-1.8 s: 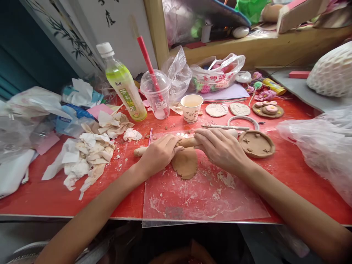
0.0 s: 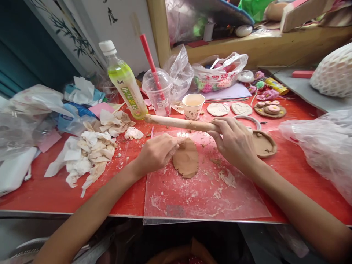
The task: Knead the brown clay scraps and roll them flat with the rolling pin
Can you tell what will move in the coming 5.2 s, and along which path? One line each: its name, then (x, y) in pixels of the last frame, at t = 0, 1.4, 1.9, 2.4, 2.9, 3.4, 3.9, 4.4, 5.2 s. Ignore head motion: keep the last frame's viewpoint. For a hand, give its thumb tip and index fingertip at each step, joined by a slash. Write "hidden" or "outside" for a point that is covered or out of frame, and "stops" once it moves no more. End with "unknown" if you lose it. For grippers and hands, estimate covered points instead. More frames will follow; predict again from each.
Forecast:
wooden rolling pin: (197, 126) (180, 146) (182, 141) (185, 140) (181, 154) (188, 139) (184, 142) (187, 147) (188, 154)
left hand: (176, 148)/(183, 140) (174, 150)/(171, 130) (172, 141)/(171, 125) (175, 136)/(174, 120) (168, 167)/(175, 150) (180, 141)/(181, 125) (178, 115)/(183, 106) (181, 131)/(184, 133) (207, 152)/(198, 126)
right hand: (210, 131)/(211, 124) (189, 142)/(197, 113) (187, 137)/(195, 107) (192, 133)/(196, 115) (197, 181)/(194, 149) (206, 112)/(222, 90) (191, 116)/(200, 89) (199, 130)/(203, 107) (205, 147)/(203, 128)

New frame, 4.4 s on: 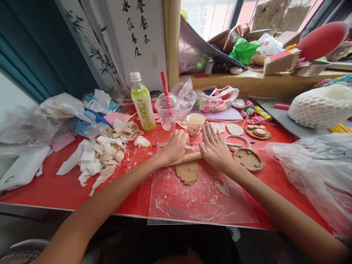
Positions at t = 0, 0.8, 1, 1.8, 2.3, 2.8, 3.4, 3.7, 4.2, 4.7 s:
wooden rolling pin: (190, 157) (191, 163) (191, 165) (192, 181) (195, 161) (193, 182) (199, 156) (198, 165) (195, 165) (184, 188)
left hand: (185, 143)/(187, 145) (207, 163)/(199, 140) (207, 164)/(203, 143) (189, 164)/(200, 149) (182, 127)/(183, 127) (185, 161)/(186, 154) (186, 124)/(188, 121) (180, 135)/(183, 131) (175, 122)/(179, 126) (156, 113)/(157, 120)
right hand: (200, 144)/(205, 126) (205, 158)/(204, 143) (206, 164)/(205, 146) (223, 197)/(221, 167) (199, 140)/(212, 120) (205, 194)/(210, 163) (201, 131)/(213, 112) (202, 152)/(206, 131) (202, 152)/(212, 130) (108, 204)/(106, 172)

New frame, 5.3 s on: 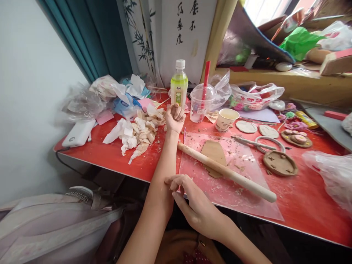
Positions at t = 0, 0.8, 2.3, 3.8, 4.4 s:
wooden rolling pin: (221, 169) (221, 169) (224, 153) (219, 149) (219, 155)
left hand: (173, 105)/(177, 108) (175, 103)/(179, 108) (210, 139)/(210, 130) (210, 136)/(210, 122) (211, 150)/(206, 136)
right hand: (178, 191)/(175, 194) (178, 200)/(175, 206) (232, 145)/(247, 124) (224, 138)/(233, 118) (226, 157)/(232, 136)

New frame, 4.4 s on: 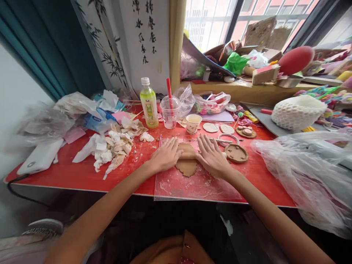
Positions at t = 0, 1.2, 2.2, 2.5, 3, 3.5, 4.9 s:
wooden rolling pin: (189, 155) (188, 164) (188, 139) (188, 139) (190, 143) (190, 143) (188, 146)
left hand: (182, 152)/(178, 140) (177, 152)/(177, 143) (173, 133)/(172, 136) (188, 130)/(182, 135) (187, 138)/(186, 132) (189, 140)/(187, 132) (185, 150)/(183, 145)
right hand: (195, 156)/(197, 137) (197, 152)/(197, 143) (194, 140)/(192, 142) (193, 139)/(188, 139) (195, 148)/(187, 142) (191, 140)/(194, 127) (191, 152)/(190, 140)

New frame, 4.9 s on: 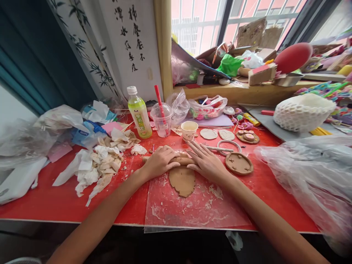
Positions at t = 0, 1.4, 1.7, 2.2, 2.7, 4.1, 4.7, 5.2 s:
wooden rolling pin: (184, 161) (195, 146) (189, 154) (184, 179) (182, 176) (180, 180) stops
left hand: (180, 165)/(179, 159) (183, 174)/(183, 174) (171, 165)/(178, 160) (174, 166)/(174, 151) (175, 168)/(174, 152) (176, 188)/(175, 169) (177, 161)/(183, 146) (166, 155)/(183, 153)
right hand: (187, 167)/(186, 152) (201, 153)/(200, 143) (197, 161)/(195, 151) (187, 186)/(186, 159) (187, 189)/(186, 160) (190, 204)/(189, 174) (191, 200)/(188, 171) (191, 203)/(188, 173)

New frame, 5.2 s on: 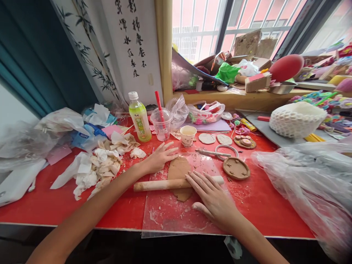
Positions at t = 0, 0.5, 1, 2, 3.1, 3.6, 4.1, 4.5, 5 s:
wooden rolling pin: (179, 183) (179, 185) (179, 185) (180, 176) (180, 156) (182, 157) (181, 162) (179, 177) (180, 171)
left hand: (165, 158)/(182, 156) (163, 158)/(180, 158) (171, 157)/(183, 161) (160, 178)/(163, 169) (176, 145)/(171, 148) (175, 144)/(175, 140) (177, 154)/(176, 144) (180, 184)/(177, 166) (180, 174)/(176, 159)
right hand: (190, 206)/(187, 176) (190, 209)/(187, 179) (191, 208)/(187, 179) (200, 177)/(195, 171) (188, 146)/(192, 151) (190, 146)/(192, 145) (188, 157)/(191, 145) (190, 197)/(192, 172) (187, 166)/(186, 149)

